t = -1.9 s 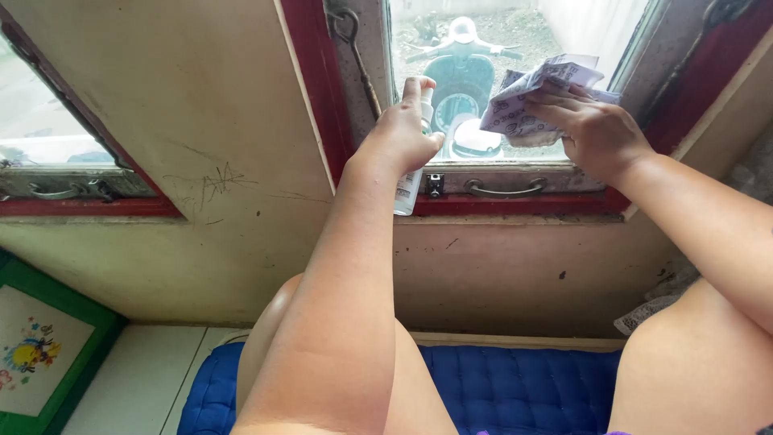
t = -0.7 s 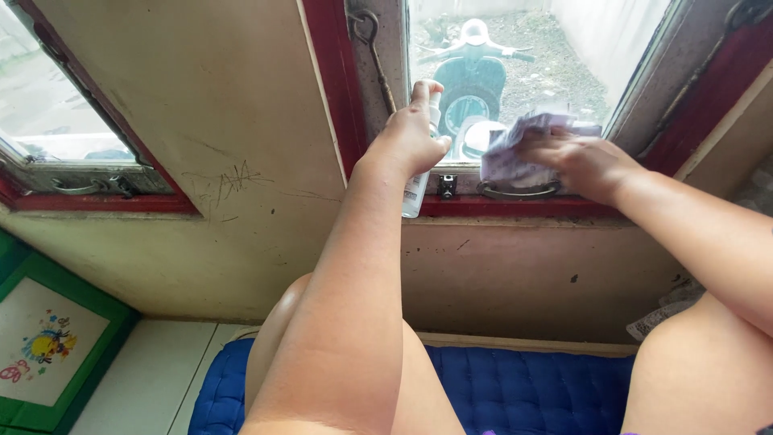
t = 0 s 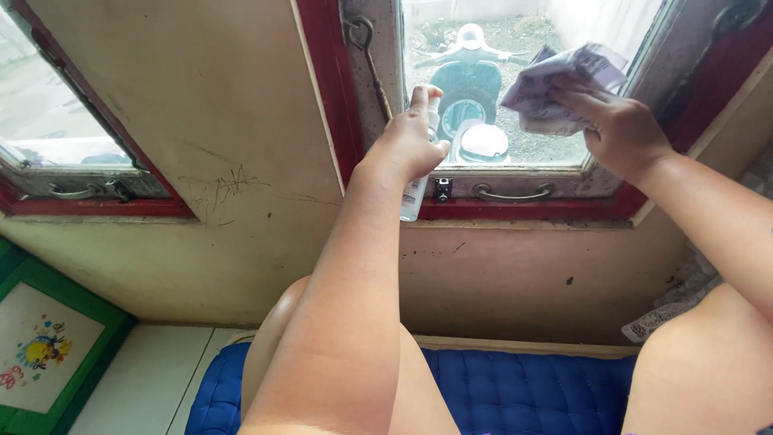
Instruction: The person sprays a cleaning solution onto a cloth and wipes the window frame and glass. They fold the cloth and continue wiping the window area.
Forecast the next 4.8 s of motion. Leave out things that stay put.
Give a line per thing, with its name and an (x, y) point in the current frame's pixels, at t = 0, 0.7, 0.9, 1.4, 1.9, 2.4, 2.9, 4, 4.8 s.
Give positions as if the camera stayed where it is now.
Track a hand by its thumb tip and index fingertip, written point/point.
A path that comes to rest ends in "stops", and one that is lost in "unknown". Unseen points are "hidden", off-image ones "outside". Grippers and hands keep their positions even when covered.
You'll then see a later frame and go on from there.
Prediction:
clear spray bottle: (420, 157) (417, 157) (408, 155) (388, 155) (406, 158) (455, 177) (514, 168) (520, 178) (543, 181)
lilac paisley cloth: (558, 87) (510, 142) (486, 128) (456, 113) (474, 124) (558, 127) (691, 149) (620, 151) (651, 132)
left hand: (442, 146)/(437, 97) (439, 145)/(432, 98) (429, 140)/(423, 89) (409, 142)/(401, 94) (435, 151)/(431, 99) (489, 171)/(487, 117) (558, 159)/(550, 102) (553, 159)/(538, 108) (574, 162)/(560, 107)
right hand: (592, 125)/(554, 93) (552, 149)/(500, 149) (532, 144)/(469, 134) (482, 135)/(443, 122) (498, 146)/(464, 135) (597, 139)/(566, 112) (711, 153)/(717, 150) (671, 130)/(667, 143) (671, 142)/(680, 117)

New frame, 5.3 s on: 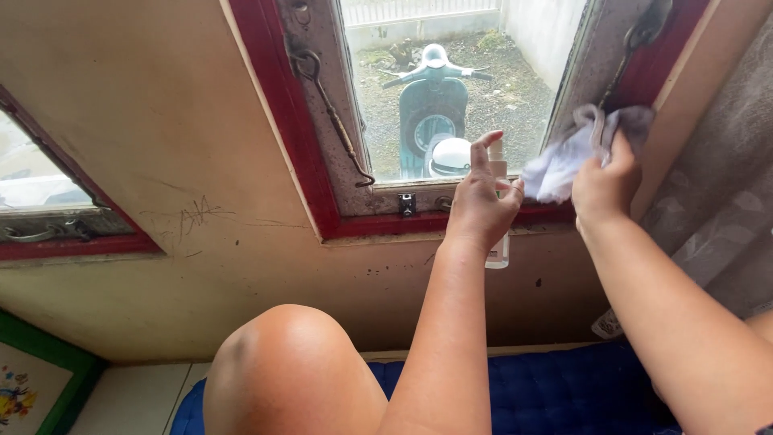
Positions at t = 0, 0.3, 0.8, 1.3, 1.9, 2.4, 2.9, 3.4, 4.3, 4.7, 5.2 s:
clear spray bottle: (495, 205) (486, 207) (454, 221) (451, 224) (455, 259) (432, 209) (445, 216) (448, 219) (448, 216) (417, 210) (379, 183)
lilac paisley cloth: (580, 152) (554, 175) (505, 188) (510, 194) (511, 216) (515, 206) (499, 214) (499, 200) (481, 210) (495, 235) (479, 212)
left hand: (519, 186)/(501, 136) (509, 186)/(480, 142) (479, 171)/(456, 175) (475, 182)/(459, 180) (489, 217)/(470, 223) (461, 189)/(452, 186) (484, 161)/(442, 201) (468, 165)/(459, 164) (466, 175)/(463, 182) (439, 167)/(432, 172) (393, 158)/(394, 170)
right hand: (598, 159)/(609, 120) (569, 181)/(587, 152) (509, 195)/(513, 166) (532, 151)/(514, 156) (508, 172)/(498, 172) (544, 181)/(521, 179) (522, 178)/(503, 176) (536, 157)/(521, 165) (483, 166)/(476, 148) (522, 163)/(528, 156) (537, 173)/(545, 151)

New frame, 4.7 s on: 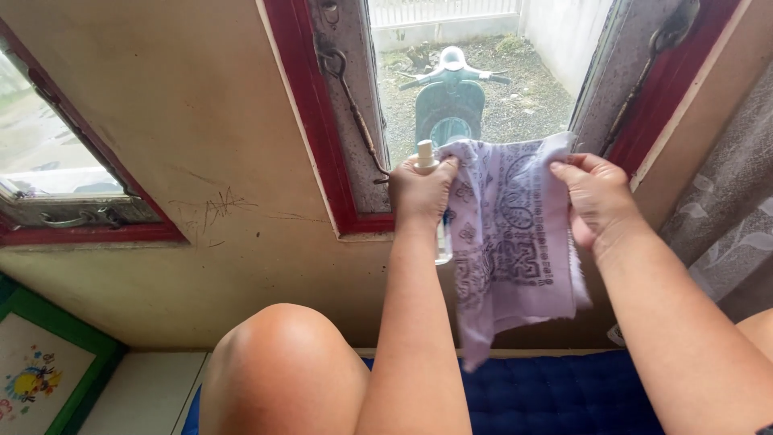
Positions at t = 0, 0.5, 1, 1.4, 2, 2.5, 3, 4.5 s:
clear spray bottle: (436, 208) (399, 180) (393, 184) (383, 197) (390, 157) (373, 138) (352, 149) (356, 154)
lilac paisley cloth: (513, 236) (497, 212) (498, 223) (498, 245) (506, 216) (494, 199) (504, 198) (493, 189)
left hand: (459, 166)/(452, 171) (414, 155)/(415, 167) (407, 174)/(400, 160) (417, 181)/(422, 178) (419, 163)/(430, 158) (406, 144)/(414, 143) (409, 157)/(394, 149) (401, 130)/(401, 113)
right hand: (543, 165)/(549, 158) (558, 175)/(566, 154) (570, 170)/(575, 161) (561, 182)/(532, 168) (583, 161)/(565, 169) (584, 138)/(574, 143) (596, 134)/(584, 130) (595, 111)/(592, 110)

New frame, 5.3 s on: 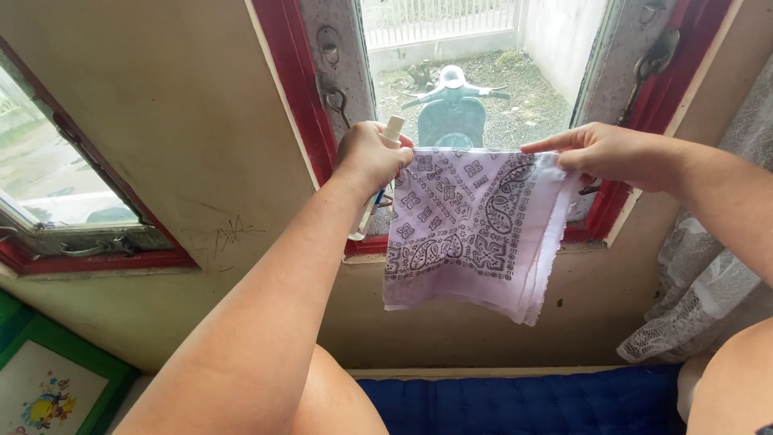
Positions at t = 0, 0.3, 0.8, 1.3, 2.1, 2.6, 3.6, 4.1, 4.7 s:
clear spray bottle: (376, 181) (380, 182) (393, 178) (418, 200) (436, 206) (429, 205) (417, 180) (418, 192) (414, 199)
lilac paisley cloth: (473, 227) (475, 235) (483, 231) (486, 232) (470, 246) (462, 241) (495, 215) (511, 192) (510, 187)
left hand: (408, 158)/(410, 149) (420, 162)/(411, 159) (433, 164)/(430, 162) (453, 170)/(457, 164) (481, 175)/(480, 168) (490, 193)/(464, 170) (459, 146)/(454, 123) (481, 164)/(477, 147) (471, 174)/(470, 155)
right hand: (557, 163)/(518, 156) (553, 187)/(514, 194) (567, 207)/(498, 164) (527, 177)/(501, 133) (483, 175)/(482, 136) (535, 86)/(480, 145) (521, 203)/(484, 170) (537, 157)/(511, 136) (547, 158)/(518, 139)

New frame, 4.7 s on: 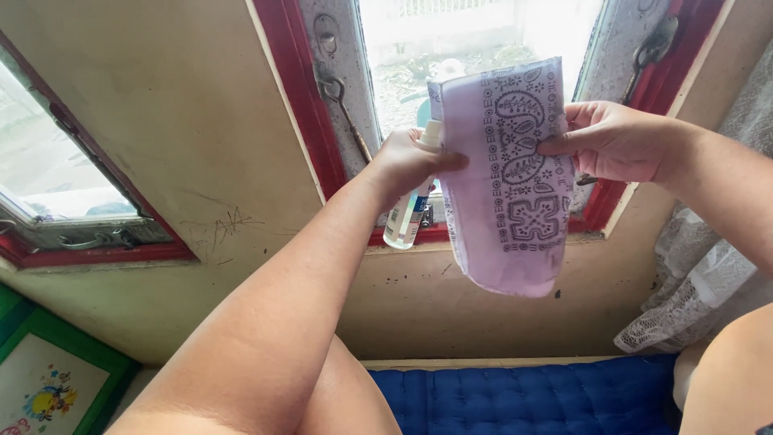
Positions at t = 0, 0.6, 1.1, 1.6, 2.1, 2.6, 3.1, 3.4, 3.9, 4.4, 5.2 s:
clear spray bottle: (412, 191) (428, 138) (408, 147) (404, 201) (416, 191) (419, 191) (418, 205) (418, 203) (410, 199) (409, 192) (415, 209)
lilac paisley cloth: (507, 179) (512, 156) (505, 184) (507, 166) (501, 168) (488, 164) (508, 189) (504, 182) (510, 175) (490, 183) (505, 177)
left hand: (468, 165)/(467, 147) (469, 126)/(445, 98) (456, 124)/(449, 111) (464, 161)/(458, 164) (454, 127)/(444, 143) (429, 126)/(430, 123) (444, 156)/(443, 167) (442, 125)/(442, 154) (466, 161)/(453, 153) (459, 157)/(450, 145) (474, 172)/(458, 176)
right hand: (544, 149)/(516, 130) (557, 109)/(534, 97) (561, 113)/(540, 92) (561, 103)/(557, 105) (576, 119)/(543, 126) (548, 113)/(521, 83) (544, 123)/(537, 120) (547, 124)/(541, 119) (541, 126)/(532, 114) (533, 170)/(505, 152) (541, 147)/(519, 134)

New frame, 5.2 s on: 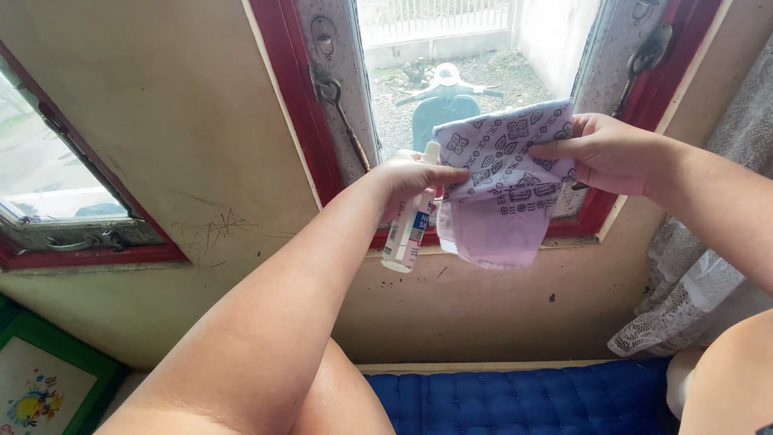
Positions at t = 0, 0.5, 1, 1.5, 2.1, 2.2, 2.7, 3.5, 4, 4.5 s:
clear spray bottle: (412, 213) (408, 210) (406, 222) (414, 236) (425, 223) (427, 220) (434, 195) (427, 214) (426, 199) (415, 193)
lilac paisley cloth: (501, 181) (499, 184) (495, 194) (491, 201) (497, 184) (497, 177) (505, 157) (503, 169) (493, 172) (491, 149)
left hand: (471, 176)/(455, 180) (462, 171)/(450, 169) (463, 180)/(444, 187) (456, 197)/(450, 199) (459, 172)/(437, 173) (459, 170)/(431, 168) (465, 148)/(451, 144) (462, 154)/(457, 153) (454, 139)/(442, 141) (447, 133)/(436, 138)
right hand: (537, 152)/(515, 140) (541, 181)/(512, 164) (531, 178)/(513, 174) (525, 174)/(518, 185) (535, 155)/(531, 161) (535, 157)/(537, 155) (541, 153)/(544, 138) (542, 145)/(537, 147) (539, 167)/(517, 173) (537, 126)/(525, 139)

